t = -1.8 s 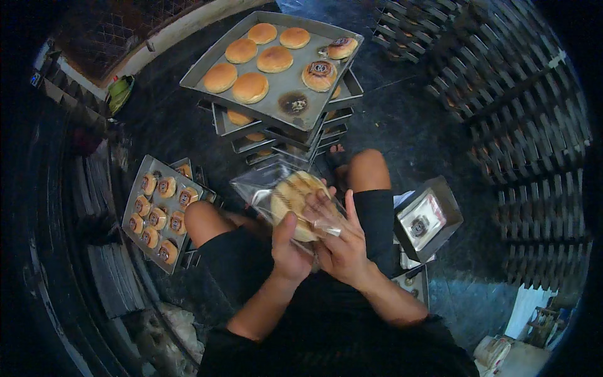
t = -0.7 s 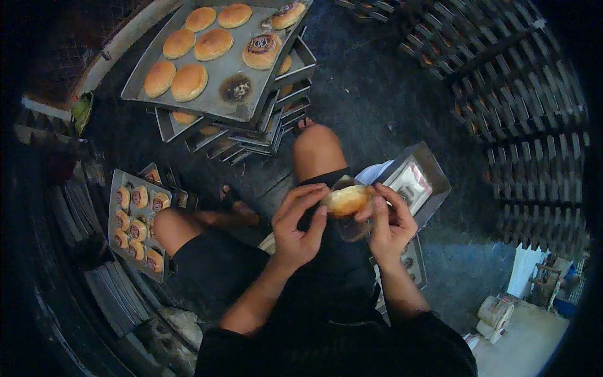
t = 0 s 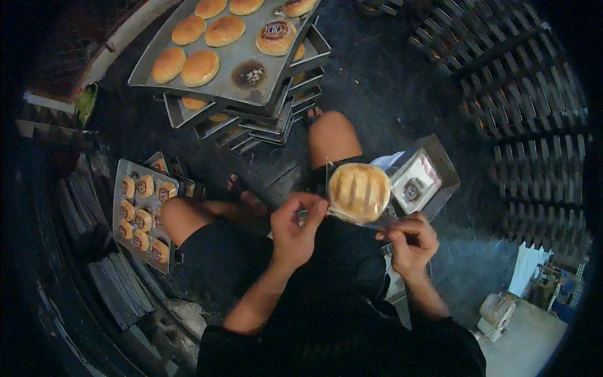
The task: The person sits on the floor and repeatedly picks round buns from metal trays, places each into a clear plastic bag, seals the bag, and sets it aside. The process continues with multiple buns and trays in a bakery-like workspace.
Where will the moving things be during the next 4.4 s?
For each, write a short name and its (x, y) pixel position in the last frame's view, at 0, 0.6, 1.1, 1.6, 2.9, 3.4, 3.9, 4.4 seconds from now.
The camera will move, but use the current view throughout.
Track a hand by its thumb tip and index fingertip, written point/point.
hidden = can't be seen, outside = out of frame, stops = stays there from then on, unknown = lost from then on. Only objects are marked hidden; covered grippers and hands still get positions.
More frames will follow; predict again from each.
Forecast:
round golden bun: (359, 192) (255, 67) (248, 76) stops
round golden bun: (200, 68) (200, 68) (200, 68) (200, 68) (243, 103) (330, 199) (231, 192) (275, 196)
clear plastic bag with logo: (359, 195) (255, 67) (248, 76) stops
clear plastic bag with logo: hidden hidden (413, 184) (389, 173) (181, 192) (281, 188) (205, 197) (265, 206)
left hand: (322, 201)/(319, 203) (256, 200)/(250, 187) (288, 211)/(283, 202) (357, 173)/(353, 159) (185, 194)/(198, 190) (283, 195)/(242, 163) (247, 227)/(246, 162) (253, 191)/(301, 175)
right hand: (388, 221)/(392, 224) (272, 128)/(249, 90) (420, 183)/(424, 179) (408, 164)/(416, 161) (239, 114)/(251, 77) (340, 226)/(342, 191) (262, 224)/(243, 197) (339, 230)/(337, 205)

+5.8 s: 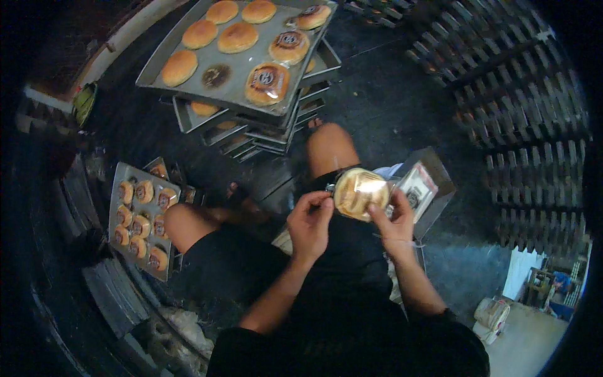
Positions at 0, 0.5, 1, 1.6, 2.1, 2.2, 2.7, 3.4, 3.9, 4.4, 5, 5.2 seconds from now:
round golden bun: (361, 194) (366, 215) (361, 224) (356, 230) (221, 72) stops
round golden bun: (179, 68) (179, 68) (179, 68) (179, 68) (179, 68) (179, 68) (179, 68) (179, 68) (179, 68) (175, 63) (335, 212) (322, 234)
clear plastic bag with logo: (361, 194) (366, 215) (361, 219) (356, 230) (221, 72) stops
clear plastic bag with logo: hidden hidden hidden hidden hidden hidden (411, 195) (338, 163) (237, 182) (232, 189) (300, 213) (280, 208)
left hand: (328, 200)/(326, 194) (329, 220)/(331, 220) (334, 204)/(335, 202) (331, 212)/(329, 213) (276, 225)/(271, 218) (273, 234)/(267, 227) (322, 208)/(315, 198) (299, 176)/(300, 171) (217, 193)/(224, 190) (205, 192)/(216, 189) (271, 203)/(263, 192) (289, 247)/(296, 178)
right hand: (368, 207)/(379, 186) (391, 232)/(396, 230) (394, 213)/(395, 217) (359, 243)/(370, 222) (264, 195)/(249, 165) (327, 187)/(329, 173) (414, 186)/(416, 183) (358, 158)/(371, 155) (180, 82)/(170, 65) (172, 71)/(182, 44) (358, 218)/(343, 200) (332, 262)/(334, 237)

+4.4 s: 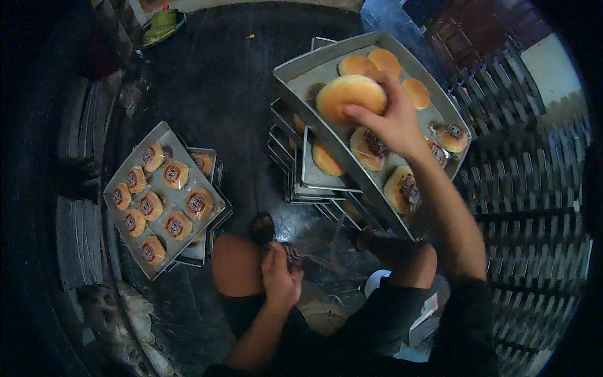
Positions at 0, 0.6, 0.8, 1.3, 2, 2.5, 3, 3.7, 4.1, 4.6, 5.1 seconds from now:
round golden bun: (351, 100) (394, 322) (399, 344) (371, 326) (340, 274) (366, 292) (370, 284) (364, 281) (353, 265) (401, 309) (408, 315)
clear plastic bag with logo: (306, 257) (355, 298) (362, 295) (335, 287) (325, 265) (348, 287) (350, 286) (352, 286) (341, 267) (396, 308) (404, 315)
left hand: (274, 242)/(286, 245) (361, 304)/(353, 288) (402, 362)/(409, 304) (385, 373)/(387, 300) (338, 282)/(358, 265) (366, 292)/(396, 286) (377, 294)/(412, 268) (355, 296)/(384, 277) (356, 286)/(388, 272) (401, 315)/(406, 302) (395, 313)/(392, 314)
right hand: (350, 111)/(365, 83) (413, 334)/(404, 314) (388, 363)/(414, 353) (371, 349)/(384, 345) (348, 357)/(352, 351) outside (376, 349)/(378, 346) (349, 351)/(364, 343) (380, 347)/(390, 334) (434, 321)/(435, 314) (432, 343)/(430, 344)

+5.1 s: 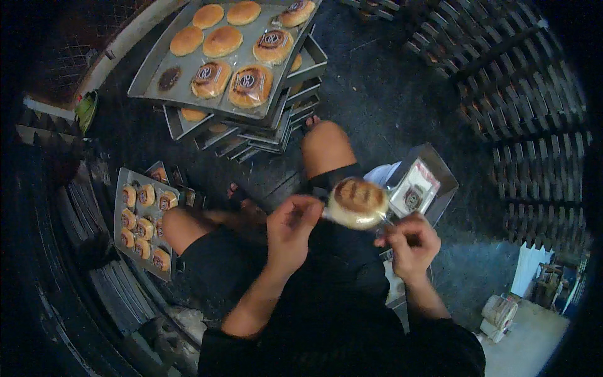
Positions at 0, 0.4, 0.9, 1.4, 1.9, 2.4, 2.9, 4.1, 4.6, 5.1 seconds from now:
round golden bun: (358, 203) (326, 217) (165, 77) stops
round golden bun: (222, 41) (222, 41) (222, 41) (222, 41) (222, 41) (222, 41) (239, 43) (284, 235) (242, 200) (269, 194)
clear plastic bag with logo: (358, 205) (326, 217) (165, 77) stops
clear plastic bag with logo: hidden hidden hidden (412, 191) (371, 178) (285, 178) (222, 182) (256, 190) (251, 201) (277, 202)
left hand: (316, 205)/(317, 208) (283, 202)/(282, 193) (250, 231)/(247, 225) (316, 208)/(309, 194) (331, 194)/(314, 167) (237, 187)/(243, 188) (197, 190)/(203, 189) (243, 263)/(246, 169) (242, 227)/(238, 174) (232, 197)/(262, 177)
right hand: (389, 228)/(393, 229) (316, 238)/(333, 202) (281, 183)/(274, 158) (420, 180)/(423, 180) (379, 155)/(380, 161) (291, 172)/(295, 165) (216, 40)/(237, 31) (303, 264)/(279, 249) (262, 237)/(236, 213) (306, 286)/(303, 277)

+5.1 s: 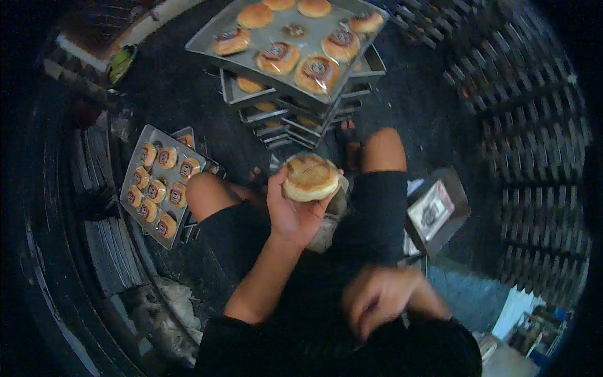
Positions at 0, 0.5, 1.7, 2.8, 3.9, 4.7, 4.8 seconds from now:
round golden bun: (310, 178) (390, 199) (379, 231) (296, 28) stops
round golden bun: (314, 8) (314, 8) (314, 8) (314, 8) (325, 10) (336, 141) (369, 162)
clear plastic bag with logo: (312, 188) (389, 205) (379, 230) (296, 28) stops
clear plastic bag with logo: hidden hidden hidden (425, 211) (266, 172) (270, 166) (293, 175)
left hand: (279, 170)/(311, 159) (369, 196)/(368, 180) (358, 217)/(350, 220) (345, 203)/(337, 187) (248, 166)/(257, 164) (225, 158)/(240, 162) (246, 166)/(258, 174)
right hand: (334, 270)/(335, 260) (420, 199)/(418, 194) (393, 244)/(395, 239) (434, 207)/(437, 205) (314, 14)/(326, 4) (349, 135)/(355, 111) (358, 179)/(358, 147)

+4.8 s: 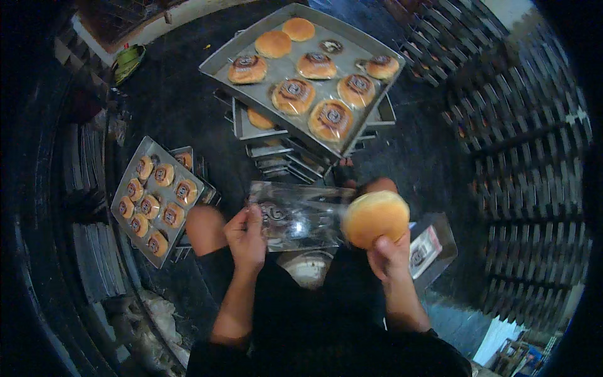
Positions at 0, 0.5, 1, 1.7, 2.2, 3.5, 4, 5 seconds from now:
round golden bun: (376, 219) (353, 268) (320, 228) (369, 250) (375, 250) (340, 43) stops
clear plastic bag with logo: (298, 217) (317, 211) (305, 216) (361, 260) (372, 245) (340, 43) stops
clear plastic bag with logo: hidden hidden hidden hidden hidden (415, 249) (420, 250) (282, 201)
left hand: (255, 207)/(266, 215) (337, 271)/(353, 207) (334, 255)/(323, 212) (344, 243)/(363, 247) (367, 224)/(364, 226) (315, 246)/(312, 237) (365, 266)/(363, 248) (259, 198)/(267, 200)
right hand: (365, 236)/(367, 202) (357, 292)/(359, 277) (322, 271)/(319, 252) (394, 266)/(398, 258) (415, 240)/(414, 243) (420, 248)/(424, 243) (430, 242)/(434, 240) (294, 61)/(295, 41)

